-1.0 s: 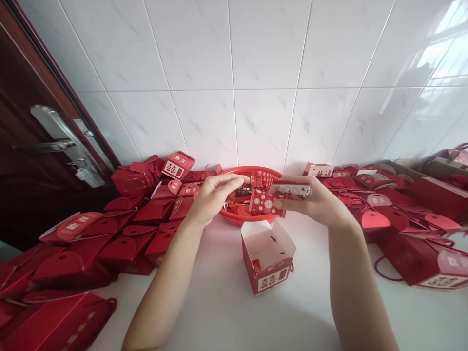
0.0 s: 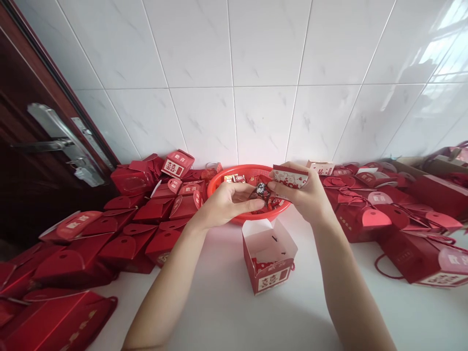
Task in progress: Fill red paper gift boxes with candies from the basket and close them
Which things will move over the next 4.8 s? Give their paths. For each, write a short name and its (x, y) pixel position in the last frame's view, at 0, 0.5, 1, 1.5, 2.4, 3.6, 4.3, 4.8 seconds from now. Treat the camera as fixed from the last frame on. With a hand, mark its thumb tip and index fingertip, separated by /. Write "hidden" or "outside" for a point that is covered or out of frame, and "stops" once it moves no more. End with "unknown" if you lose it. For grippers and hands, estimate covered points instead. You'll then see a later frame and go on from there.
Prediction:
white snack packet with red print: (290, 178) (290, 179) (292, 180) (298, 177) (296, 178) (271, 193) (263, 183) (267, 187)
small dark wrapped candy: (260, 190) (261, 195) (264, 202) (267, 198) (263, 195) (265, 258) stops
left hand: (266, 203)/(266, 197) (265, 209)/(261, 212) (267, 216)/(260, 220) (267, 200)/(274, 193) (261, 213)/(264, 184) (272, 210)/(260, 218) (269, 192)/(270, 184) (274, 203)/(272, 188)
right hand: (265, 182)/(273, 180) (267, 189)/(271, 180) (267, 190)/(273, 182) (271, 183)/(278, 178) (273, 184)/(278, 181) (273, 179)/(273, 183) (265, 195)/(268, 193) (274, 175)/(274, 180)

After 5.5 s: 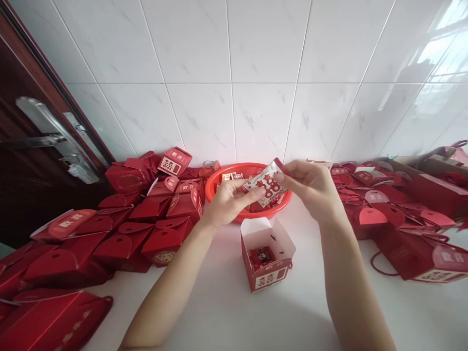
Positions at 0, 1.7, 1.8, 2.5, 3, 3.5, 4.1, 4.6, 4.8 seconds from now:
red paper gift box with cord handle: (267, 256) (274, 262) (272, 260) (268, 248) (269, 261) (270, 262) (272, 257) (281, 252) (279, 253)
white snack packet with red print: (266, 184) (262, 260) (262, 260) hidden hidden hidden hidden hidden hidden
left hand: (269, 190)/(269, 192) (254, 268)/(259, 244) (253, 267)/(255, 250) (269, 251)/(261, 237) (271, 246)/(264, 237) (270, 252)/(264, 246) (271, 249)/(272, 243) (288, 236)/(283, 232) (285, 238)/(282, 236)
right hand: (274, 175)/(276, 179) (280, 238)/(275, 225) (285, 245)/(279, 218) (280, 263)/(276, 251) (279, 251)/(280, 241) (280, 239)/(273, 230) (290, 238)/(287, 227) (281, 253)/(282, 223) (280, 254)/(277, 232)

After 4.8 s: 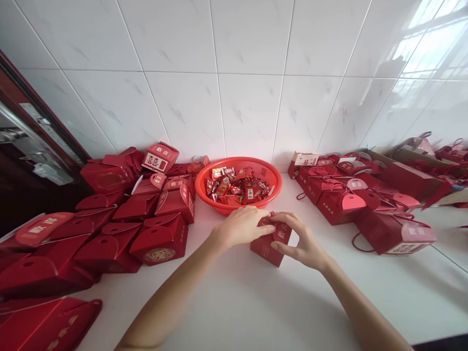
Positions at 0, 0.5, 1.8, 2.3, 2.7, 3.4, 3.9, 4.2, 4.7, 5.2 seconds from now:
left hand: (275, 227)/(272, 225) (262, 232)/(265, 225) (263, 231)/(262, 233) (265, 231)/(266, 234) (263, 233)/(263, 233) (265, 233)/(262, 235) (266, 234)/(260, 234) (268, 231)/(265, 234) (271, 224)/(267, 231) (281, 234)/(271, 231)
right hand: (271, 242)/(268, 222) (270, 242)/(268, 225) (270, 242)/(273, 227) (272, 245)/(272, 229) (272, 245)/(273, 230) (272, 245)/(275, 233) (272, 245)/(275, 232) (274, 244)/(276, 228) (275, 235)/(271, 221) (292, 219)/(291, 206)

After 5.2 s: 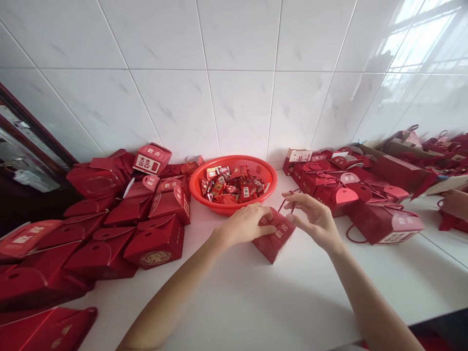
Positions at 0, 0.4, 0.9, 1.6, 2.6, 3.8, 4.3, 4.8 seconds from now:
red paper gift box with cord handle: (273, 236) (278, 233) (281, 230) (279, 224) (281, 222) (453, 227) (406, 211) hidden
left hand: (278, 230)/(267, 228) (276, 226)/(273, 226) (276, 235)/(268, 223) (280, 244)/(281, 199) (285, 243)/(273, 207) (276, 239)/(277, 230) (278, 243)/(280, 235) (280, 246)/(283, 241)
right hand: (287, 215)/(287, 202) (280, 212)/(278, 206) (281, 201)/(278, 192) (303, 184)/(305, 177) (279, 217)/(276, 208) (435, 211)/(454, 210) (405, 193)/(405, 199) (380, 179)/(380, 178)

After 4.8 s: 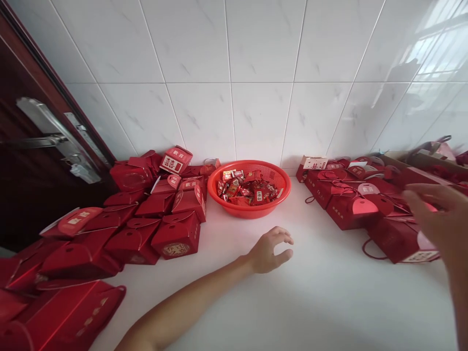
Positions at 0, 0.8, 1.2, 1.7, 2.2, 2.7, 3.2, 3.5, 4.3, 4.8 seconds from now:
red paper gift box with gold emblem: (176, 235) (178, 233) (212, 233) (270, 235) (268, 240) (267, 238) (262, 239) (264, 241) (254, 248) (254, 242)
left hand: (292, 251)/(295, 247) (176, 224)/(180, 215) (205, 207)/(190, 221) (261, 206)/(250, 222) (255, 211)/(259, 213) (275, 240)/(265, 225) (266, 228)/(255, 236) (265, 222)/(255, 234) (233, 270)/(235, 237) (232, 251)/(227, 232)
right hand: (403, 191)/(403, 189) (283, 235)/(280, 239) (281, 236)/(278, 240) (282, 244)/(276, 224) (281, 261)/(288, 266) (274, 244)/(273, 238) (277, 249)/(262, 242) (270, 247)/(274, 216) (265, 249)/(265, 223) (272, 238)/(270, 218)

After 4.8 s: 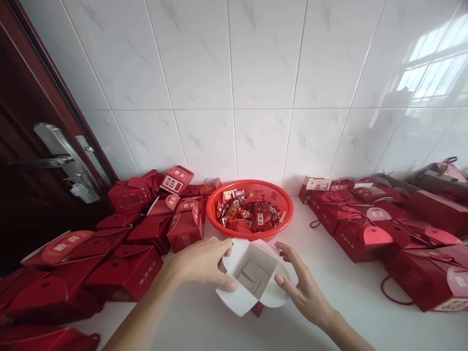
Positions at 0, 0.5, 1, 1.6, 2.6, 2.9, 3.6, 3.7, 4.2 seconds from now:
left hand: (229, 290)/(225, 264) (232, 219)/(230, 221) (241, 217)/(243, 210) (236, 226)/(240, 220) (251, 197)/(249, 196) (254, 195)/(256, 194) (257, 214)/(256, 213) (258, 216)/(256, 215) (252, 232)/(255, 223)
right hand: (275, 273)/(273, 247) (292, 254)/(284, 253) (284, 256)/(279, 261) (283, 258)/(279, 263) (284, 261)/(280, 265) (285, 257)/(280, 259) (286, 258)/(281, 259) (286, 259)/(280, 260) (285, 260)/(281, 264)

